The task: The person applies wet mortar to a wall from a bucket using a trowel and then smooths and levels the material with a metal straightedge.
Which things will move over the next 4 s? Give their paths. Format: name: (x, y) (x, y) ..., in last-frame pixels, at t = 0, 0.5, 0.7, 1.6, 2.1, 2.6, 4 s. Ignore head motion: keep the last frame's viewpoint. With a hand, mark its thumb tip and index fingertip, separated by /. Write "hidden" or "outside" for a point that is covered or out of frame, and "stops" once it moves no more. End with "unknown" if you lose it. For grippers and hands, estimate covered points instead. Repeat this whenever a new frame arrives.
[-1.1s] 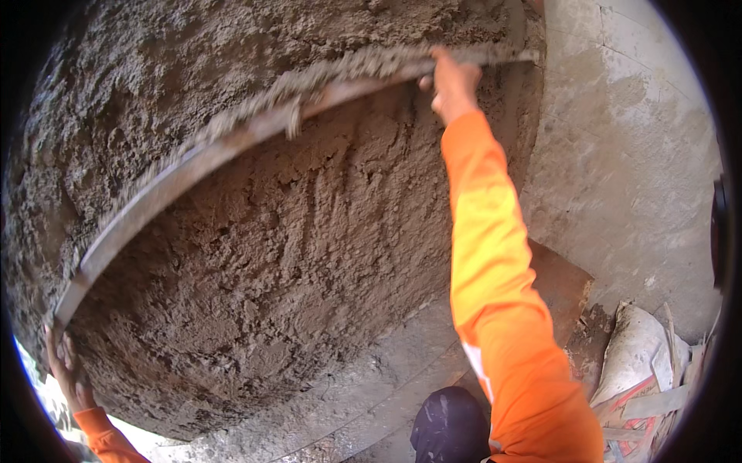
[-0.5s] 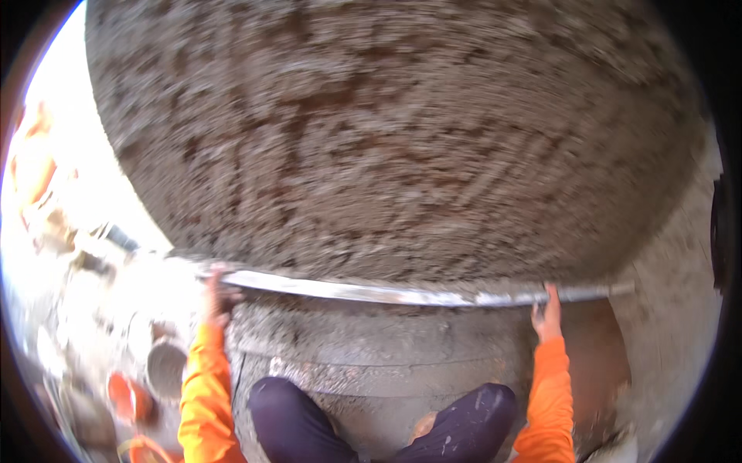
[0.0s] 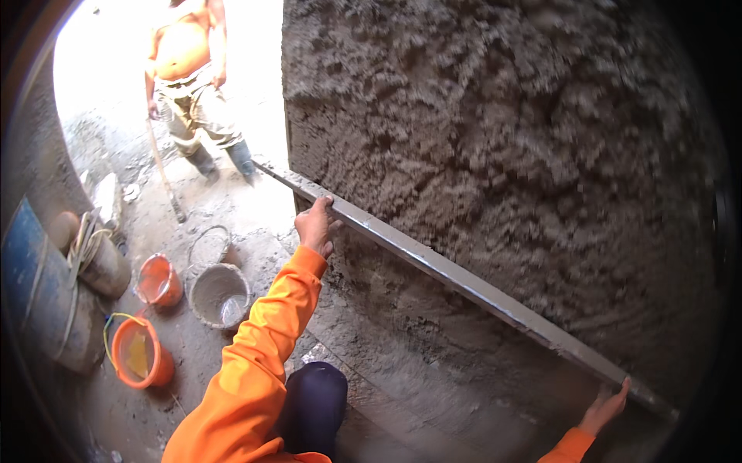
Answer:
long metal straightedge: (454, 278) (498, 211) (526, 233) (644, 242) (636, 272) (662, 225) (620, 249)
left hand: (329, 199)/(331, 203) (364, 120)/(366, 132) (422, 103)/(423, 122) (361, 92)/(374, 108) (326, 76)/(336, 91) (332, 36)/(342, 47) (406, 119)/(398, 151)

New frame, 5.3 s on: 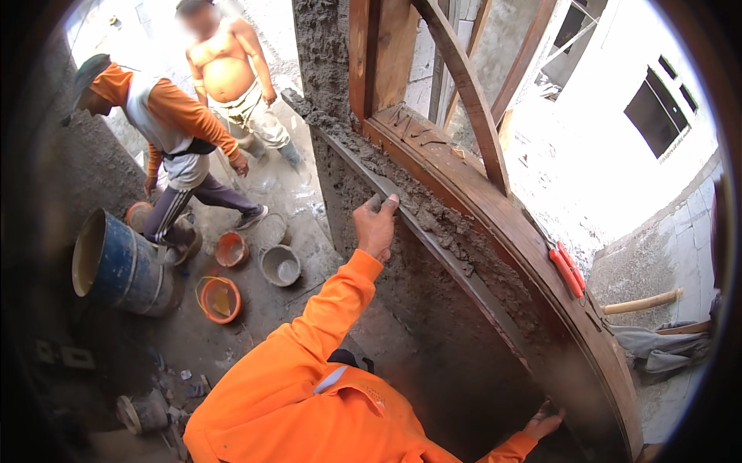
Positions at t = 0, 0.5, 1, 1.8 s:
long metal straightedge: (443, 256) (504, 245) (451, 328) (422, 243)
left hand: (394, 198)/(391, 195) (496, 229)/(493, 217) (442, 292)/(433, 290) (356, 169)/(354, 169)
right hand: (563, 405)/(563, 397) (572, 423)/(570, 417) (546, 438)/(544, 436) (539, 381)/(536, 373)

